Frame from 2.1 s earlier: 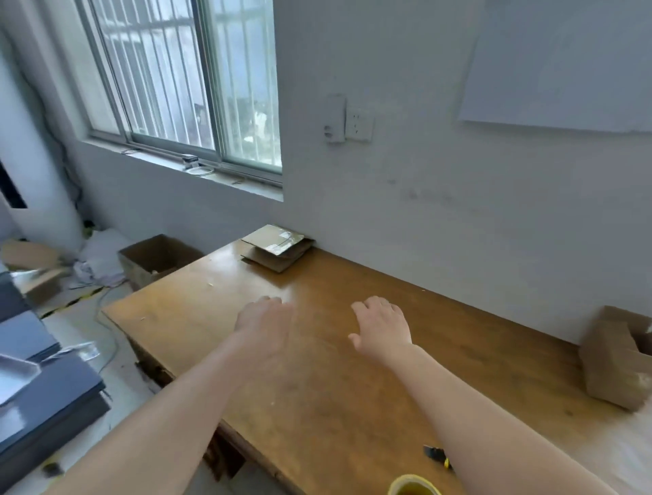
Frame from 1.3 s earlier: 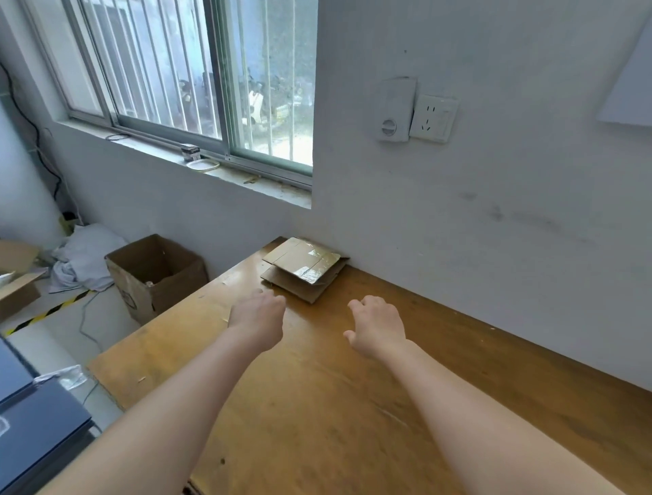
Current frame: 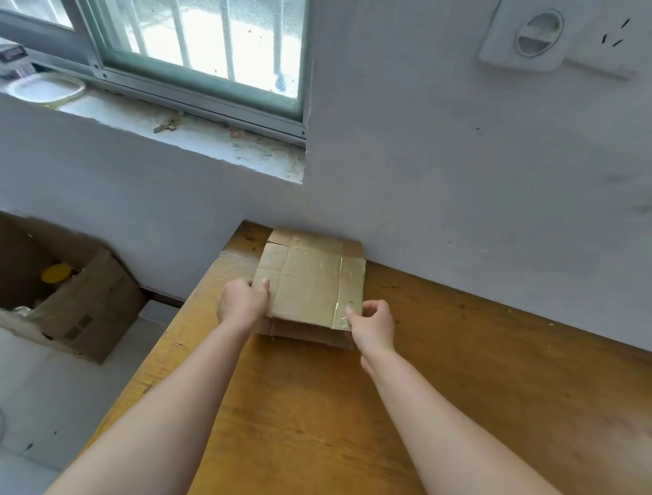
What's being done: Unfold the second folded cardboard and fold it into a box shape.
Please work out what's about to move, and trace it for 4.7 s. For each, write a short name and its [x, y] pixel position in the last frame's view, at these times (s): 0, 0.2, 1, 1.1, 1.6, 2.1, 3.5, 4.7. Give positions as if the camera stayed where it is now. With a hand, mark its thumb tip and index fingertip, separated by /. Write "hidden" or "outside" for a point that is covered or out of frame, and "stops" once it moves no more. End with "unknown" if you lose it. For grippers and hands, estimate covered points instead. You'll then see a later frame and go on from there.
small brown cardboard box: [310, 281] [317, 283] [489, 417] [528, 452] outside outside outside outside
left hand: [263, 276]/[259, 291] [269, 279]/[254, 274] [428, 445]/[435, 445] [469, 482]/[470, 467] outside outside outside outside
right hand: [351, 308]/[360, 306] [361, 319]/[376, 301] [541, 461]/[561, 412] [576, 491]/[591, 437] outside outside outside outside

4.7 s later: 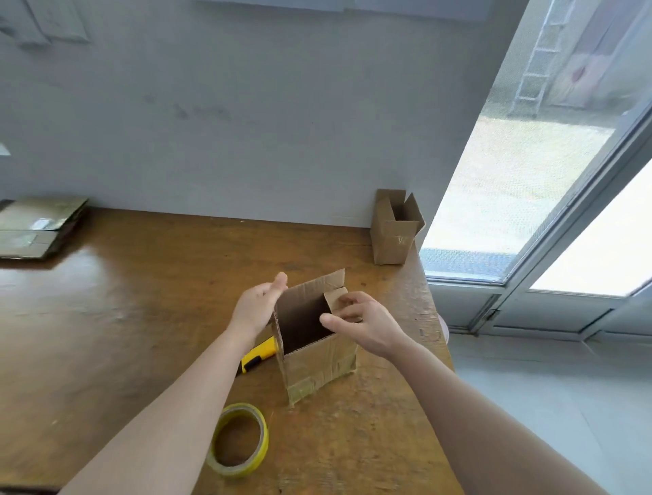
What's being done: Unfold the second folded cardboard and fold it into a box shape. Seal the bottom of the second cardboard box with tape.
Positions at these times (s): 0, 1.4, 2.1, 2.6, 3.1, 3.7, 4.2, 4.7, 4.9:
yellow tape roll: [238, 440] [238, 440] [238, 440] [238, 440] [238, 440] [246, 443] [330, 393] [319, 296] [319, 297]
left hand: [285, 274]/[295, 295] [300, 336]/[296, 317] [297, 340]/[288, 299] [298, 340]/[296, 306] [294, 339]/[297, 308] [297, 343]/[295, 307] [295, 341]/[297, 307] [297, 344]/[296, 312] [297, 344]/[295, 315]
right hand: [321, 319]/[327, 323] [313, 342]/[325, 297] [313, 337]/[313, 298] [312, 339]/[310, 303] [270, 393]/[281, 372] [266, 438]/[282, 443] [301, 379]/[289, 376] [308, 286]/[307, 275] [310, 280]/[306, 278]

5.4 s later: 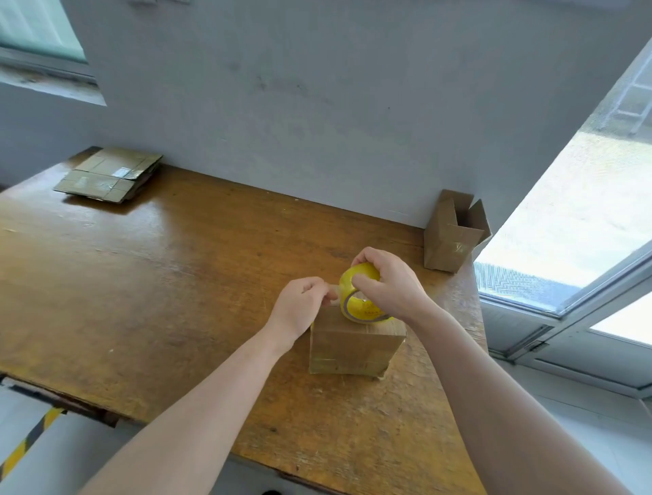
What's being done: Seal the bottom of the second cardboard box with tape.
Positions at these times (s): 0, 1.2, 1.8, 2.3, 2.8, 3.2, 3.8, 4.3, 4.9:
small brown cardboard box: [354, 339] [354, 339] [354, 339] [354, 339] [354, 339] [353, 340] [363, 336] [387, 353] [392, 348]
yellow tape roll: [365, 294] [371, 296] [356, 296] [358, 296] [356, 297] [357, 298] [360, 291] [392, 306] [425, 305]
left hand: [329, 282]/[338, 302] [309, 295]/[305, 303] [301, 307]/[298, 315] [314, 308]/[311, 327] [298, 304]/[291, 275] [322, 293]/[306, 288] [326, 288]/[338, 285] [349, 303]/[364, 308] [349, 301]/[359, 306]
right hand: [356, 278]/[354, 272] [346, 266]/[372, 283] [321, 266]/[336, 255] [324, 270]/[340, 270] [321, 269]/[339, 272] [321, 270]/[338, 268] [340, 265]/[363, 285] [375, 284]/[398, 302] [392, 287]/[423, 300]

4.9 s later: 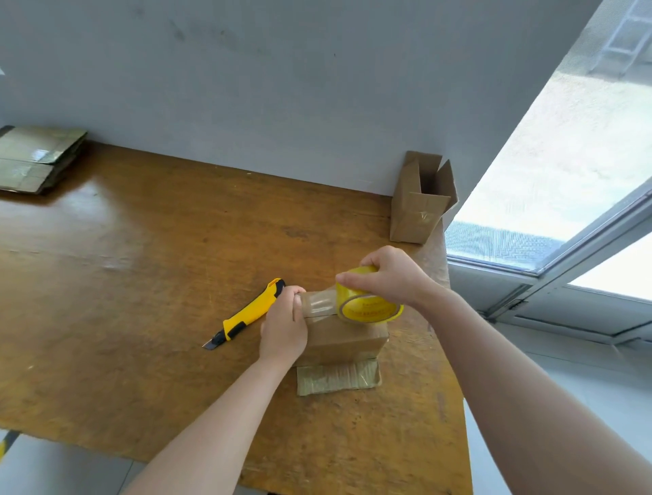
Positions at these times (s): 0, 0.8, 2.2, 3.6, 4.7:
small brown cardboard box: [341, 342] [342, 337] [347, 334] [322, 275] [320, 261]
yellow tape roll: [370, 296] [418, 312] [437, 329] [350, 345] [322, 338]
left hand: [294, 293]/[308, 296] [304, 291]/[310, 289] [308, 288]/[311, 286] [344, 272]/[328, 239] [336, 297]/[335, 237]
right hand: [335, 276]/[372, 287] [377, 274]/[392, 291] [398, 303]/[415, 317] [346, 318]/[342, 333] [310, 315]/[320, 320]

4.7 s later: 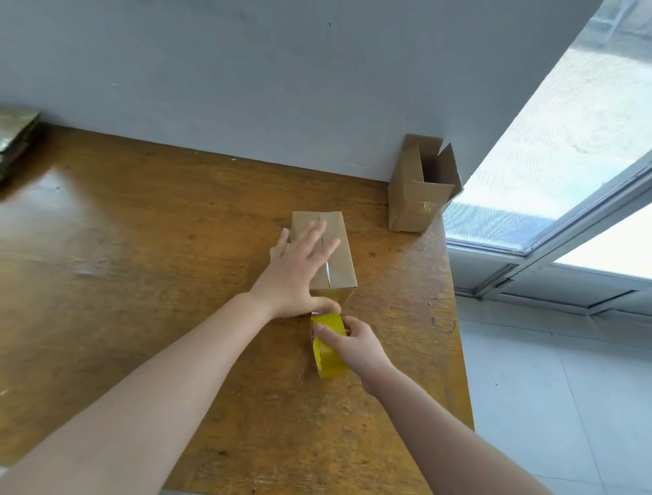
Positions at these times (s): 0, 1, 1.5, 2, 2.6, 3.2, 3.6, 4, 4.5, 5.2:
small brown cardboard box: [322, 260] [327, 266] [327, 266] [327, 266] [327, 266] [327, 266] [321, 263] [314, 262] [312, 257] [309, 265]
yellow tape roll: [330, 345] [336, 359] [332, 346] [331, 344] [327, 347] [323, 352] [322, 352] [312, 373] [302, 357] [301, 366]
yellow and black utility knife: hidden [352, 305] [375, 318] [382, 317] [376, 308] [383, 351] [372, 353] stops
left hand: [342, 299]/[337, 234] [331, 296]/[334, 279] [321, 316]/[304, 302] [334, 316]/[323, 313] [331, 318]/[322, 312] [330, 323]/[323, 317] [331, 321]/[323, 317] [327, 337]/[319, 331] [315, 327]/[317, 329] [330, 354]/[306, 339]
right hand: [315, 319]/[324, 323] [374, 262]/[326, 301] [364, 300]/[364, 289] [368, 312]/[359, 299] [363, 306]/[357, 303] [364, 347]/[368, 330] [324, 302]/[331, 256] [308, 298]/[314, 255] [310, 297]/[315, 252] [325, 298]/[319, 254]

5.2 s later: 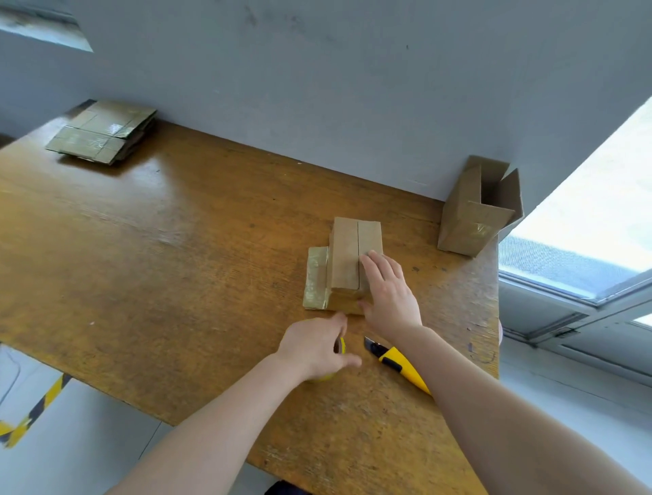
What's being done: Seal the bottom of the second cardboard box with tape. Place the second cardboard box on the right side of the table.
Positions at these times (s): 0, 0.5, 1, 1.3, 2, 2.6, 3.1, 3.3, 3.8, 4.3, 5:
small brown cardboard box: [351, 262] [348, 260] [349, 257] [351, 257] [364, 232] [373, 233] [395, 243] [399, 222] [417, 190] [427, 185] [426, 196]
left hand: [358, 352]/[338, 333] [338, 297]/[346, 255] [337, 299]/[346, 255] [357, 299]/[342, 247] [338, 284]/[339, 234] [327, 258]/[339, 236] [366, 265]/[361, 228] [375, 244]/[372, 222] [403, 200]/[396, 203] [408, 204]/[403, 202] [308, 233]/[307, 214]
right hand: [362, 299]/[362, 256] [361, 300]/[358, 262] [363, 302]/[357, 265] [366, 308]/[362, 265] [400, 230]/[398, 244] [386, 260]/[394, 248] [401, 253]/[417, 233] [410, 248]/[415, 224] [438, 219]/[433, 202] [445, 213]/[443, 212] [362, 248]/[368, 227]

